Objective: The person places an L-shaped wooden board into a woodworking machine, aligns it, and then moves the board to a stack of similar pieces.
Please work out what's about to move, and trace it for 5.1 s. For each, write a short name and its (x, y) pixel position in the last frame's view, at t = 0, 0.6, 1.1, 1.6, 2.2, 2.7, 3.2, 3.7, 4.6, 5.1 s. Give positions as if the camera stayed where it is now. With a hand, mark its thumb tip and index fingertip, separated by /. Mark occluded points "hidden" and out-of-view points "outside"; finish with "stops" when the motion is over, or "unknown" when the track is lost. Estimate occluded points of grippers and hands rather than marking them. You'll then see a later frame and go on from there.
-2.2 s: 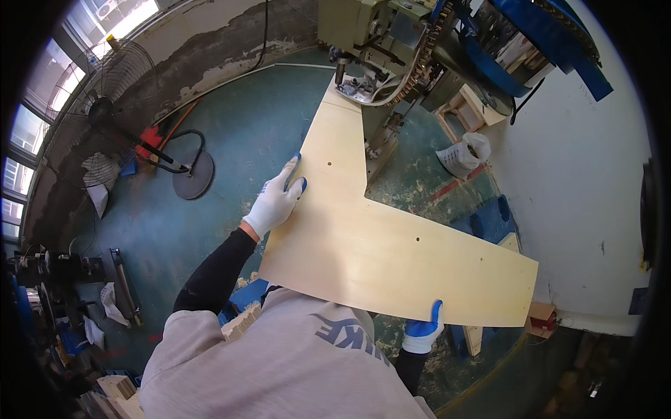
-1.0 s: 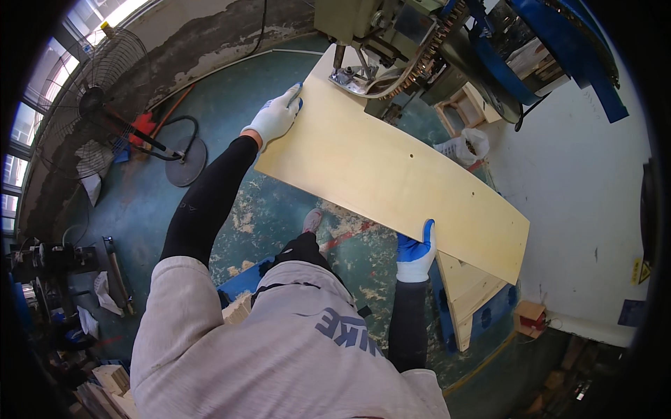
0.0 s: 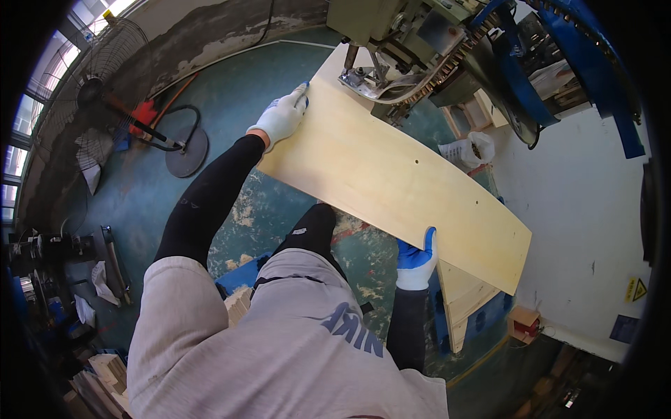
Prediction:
plain L-shaped plywood board: (382, 174) (368, 168) (302, 121) (309, 95) (312, 101) (318, 101) (318, 96) (321, 99) (260, 87) (275, 79)
left hand: (304, 101)/(306, 88) (292, 112)/(289, 95) (239, 66)/(243, 57) (258, 42)/(261, 32) (260, 54)/(264, 41) (259, 64)/(260, 45) (257, 56)/(261, 36) (282, 41)/(291, 24) (197, 44)/(203, 31) (214, 40)/(219, 29)
right hand: (435, 230)/(427, 216) (442, 234)/(435, 219) (365, 196)/(361, 182) (363, 159)/(359, 148) (360, 167)/(357, 158) (363, 169)/(359, 159) (413, 226)/(414, 213) (364, 243)/(371, 228) (342, 189)/(346, 179) (363, 169)/(365, 161)

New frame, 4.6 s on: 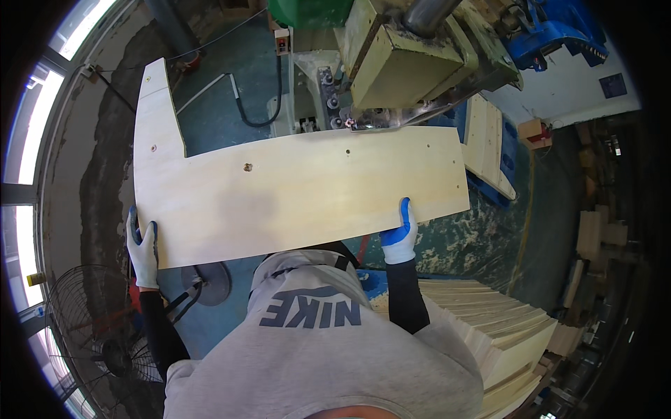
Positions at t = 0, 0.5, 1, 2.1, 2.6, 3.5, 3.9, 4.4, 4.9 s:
plain L-shaped plywood board: (267, 197) (267, 175) (267, 171) (225, 208) (215, 199) (216, 187) (212, 196) (197, 192) (194, 195)
left hand: (149, 223)/(135, 206) (155, 201)/(142, 186) (157, 191)/(141, 177) (120, 239)/(109, 232) (112, 238)/(112, 234) (117, 213)/(117, 212) (115, 231)/(113, 229) (113, 240)/(112, 238) (107, 235)/(105, 233)
right hand: (408, 201)/(397, 189) (408, 174)/(397, 164) (406, 178)/(398, 168) (416, 200)/(406, 187) (392, 177)/(382, 166) (389, 180)/(381, 169) (399, 180)/(387, 168) (372, 153)/(365, 147) (369, 166)/(363, 161)

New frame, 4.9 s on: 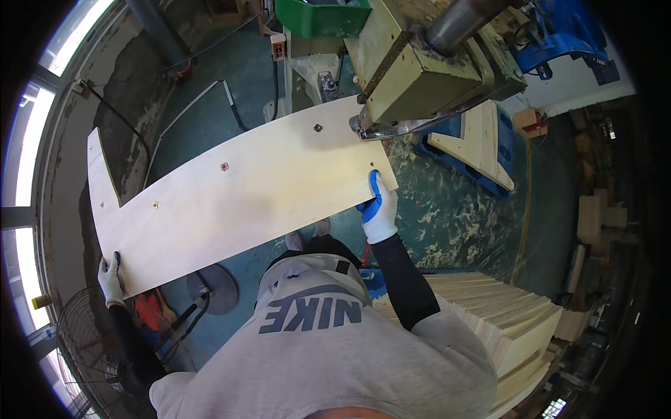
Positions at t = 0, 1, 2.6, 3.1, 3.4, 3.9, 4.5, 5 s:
plain L-shaped plywood board: (203, 209) (208, 212) (196, 188) (194, 183) (188, 195) (311, 220) (450, 202) (505, 143)
left hand: (114, 254)/(110, 251) (121, 262)/(117, 259) (110, 241)/(107, 239) (103, 237)/(98, 235) (93, 252)/(95, 254) (193, 249)/(194, 260) (431, 205)/(421, 209) (515, 134)/(511, 135)
right hand: (379, 172)/(373, 166) (376, 169)/(370, 167) (333, 169)/(330, 176) (334, 166)/(331, 171) (337, 185)/(333, 187) (445, 215)/(441, 206) (490, 212)/(492, 208) (536, 166)/(536, 162)

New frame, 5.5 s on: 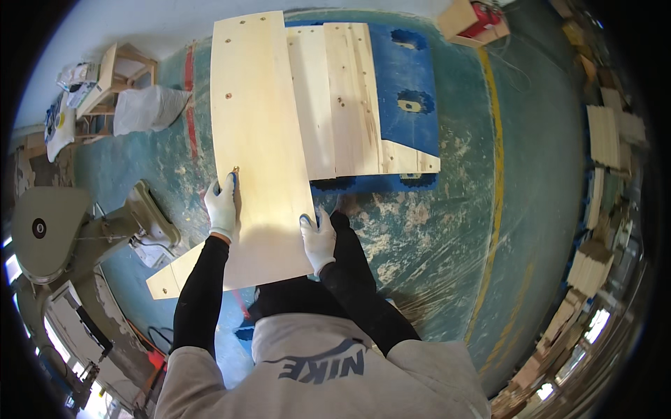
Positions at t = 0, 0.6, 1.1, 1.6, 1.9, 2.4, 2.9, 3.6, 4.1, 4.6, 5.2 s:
plain L-shaped plywood board: (266, 162) (299, 125) (305, 117) (307, 124) (306, 123) (318, 117) (318, 117) (316, 102) (315, 107) (320, 116) (320, 116)
left hand: (230, 175)/(233, 173) (279, 129)/(279, 131) (280, 120)/(272, 117) (296, 140)/(277, 127) (296, 141)/(277, 127) (283, 195)/(274, 191) (318, 265)/(314, 266) (309, 170)/(299, 178) (305, 173)/(295, 180) (326, 184)/(317, 188) (358, 172)/(350, 177)
right hand: (303, 218)/(314, 207) (321, 163)/(332, 154) (335, 150)/(341, 138) (371, 139)/(388, 132) (371, 142)/(389, 133) (367, 165)/(372, 159) (331, 177)/(332, 165) (293, 167)/(275, 142) (291, 171)/(274, 147) (316, 148)/(310, 126) (364, 147)/(364, 128)

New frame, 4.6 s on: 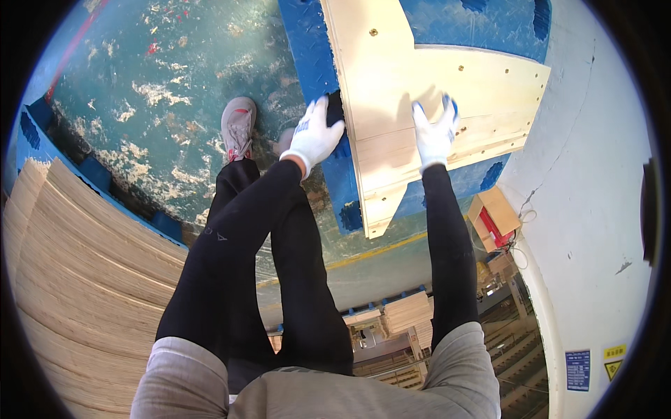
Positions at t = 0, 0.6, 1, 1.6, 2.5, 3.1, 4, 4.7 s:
plain L-shaped plywood board: (430, 84) (430, 84) (438, 87) (447, 93) outside stops
left hand: (342, 125)/(321, 99) (367, 169)/(346, 147) (373, 138)/(342, 113) (379, 141)/(350, 112) outside outside unknown
right hand: (412, 107)/(446, 97) (401, 166)/(421, 156) (383, 81)/(422, 40) (384, 83)/(417, 41) (130, 393)/(113, 375) unknown

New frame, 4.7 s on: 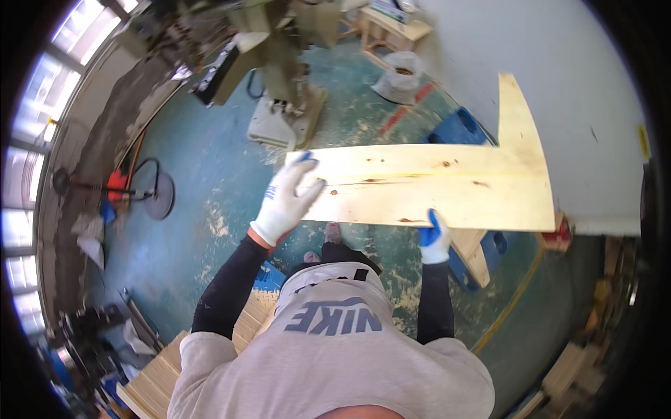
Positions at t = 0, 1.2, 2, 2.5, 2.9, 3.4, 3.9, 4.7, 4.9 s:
knotty L-shaped plywood board: (446, 186) (179, 98) (173, 101) (184, 97) (200, 98) (217, 98) (211, 99) (212, 87) (217, 88)
left hand: (313, 187)/(306, 165) (154, 115)/(158, 106) (160, 115)/(165, 104) (169, 113)/(173, 101) (178, 101)/(184, 91) (179, 101)/(183, 92) (171, 109)/(179, 121) (182, 83)/(188, 98) (182, 89)/(188, 102)
right hand: (428, 213)/(425, 204) (308, 147)/(313, 139) (306, 150)/(311, 143) (330, 164)/(335, 154) (339, 160)/(343, 151) (337, 149)/(339, 142) (336, 155)/(340, 144) (352, 156)/(356, 146) (354, 153)/(356, 144)

